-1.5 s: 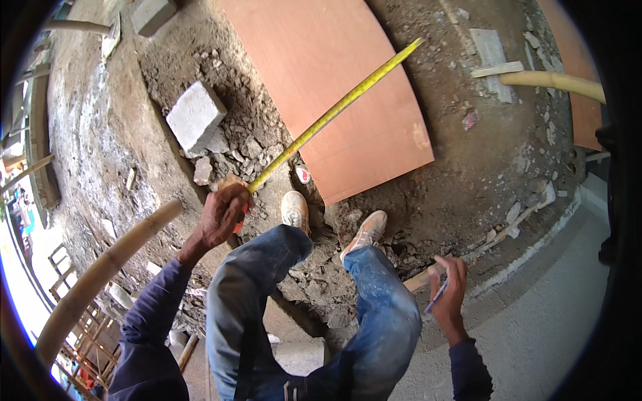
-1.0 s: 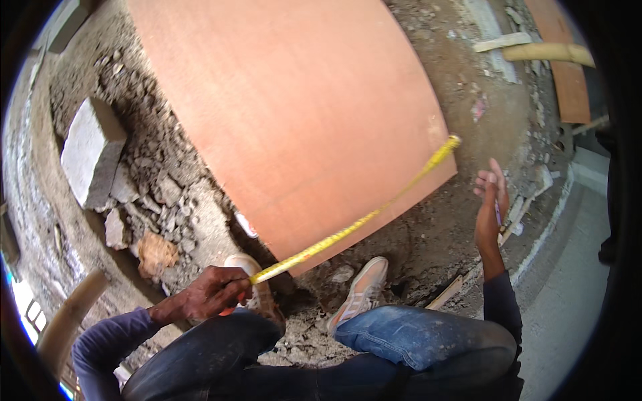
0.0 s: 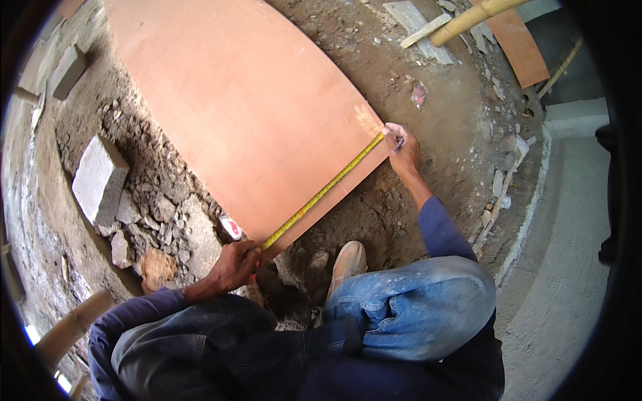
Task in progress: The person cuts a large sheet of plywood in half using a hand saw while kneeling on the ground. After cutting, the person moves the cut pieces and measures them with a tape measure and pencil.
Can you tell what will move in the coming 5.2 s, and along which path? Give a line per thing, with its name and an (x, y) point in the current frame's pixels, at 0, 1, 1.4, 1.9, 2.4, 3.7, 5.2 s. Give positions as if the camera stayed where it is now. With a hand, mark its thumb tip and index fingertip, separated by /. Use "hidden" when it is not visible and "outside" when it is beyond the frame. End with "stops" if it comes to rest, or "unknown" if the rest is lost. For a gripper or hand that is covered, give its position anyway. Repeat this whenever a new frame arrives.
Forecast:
purple and white pencil: (398, 144) (414, 138) (414, 138) (317, 209) (299, 220) stops
left hand: (257, 252)/(256, 264) (264, 249)/(270, 265) stops
right hand: (385, 130)/(389, 126) (397, 133)/(398, 130) (397, 134)/(399, 130) (286, 216)/(289, 211) (279, 237)/(277, 234) stops

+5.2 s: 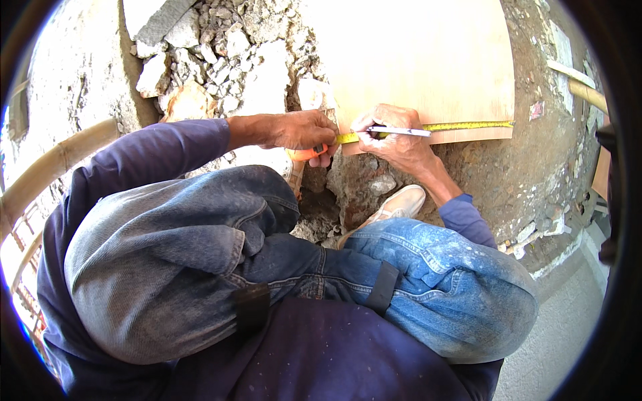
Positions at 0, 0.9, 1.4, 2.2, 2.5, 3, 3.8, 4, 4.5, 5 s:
orange tape measure with yellow blade: (308, 151) (308, 157) (321, 159) (294, 159) (301, 160) (303, 160) (308, 153) stops
purple and white pencil: (398, 130) (476, 151) (510, 167) (490, 186) (426, 195) (428, 194) (514, 138) (516, 140) (520, 145) (521, 145)
left hand: (335, 140)/(329, 158) (330, 141)/(323, 158) (330, 151)/(327, 169) (311, 150)/(302, 166) (321, 150)/(308, 166) (322, 152)/(309, 167) (338, 136)/(331, 152) (333, 135)/(330, 151) (335, 142)/(329, 160) (331, 139)/(326, 157)
right hand: (366, 135)/(366, 129) (479, 121)/(485, 108) (514, 140)/(525, 138) (483, 145)/(488, 141) (409, 156)/(414, 150) (413, 155)/(417, 150) (508, 120)/(511, 116) (512, 122)/(511, 117) stops

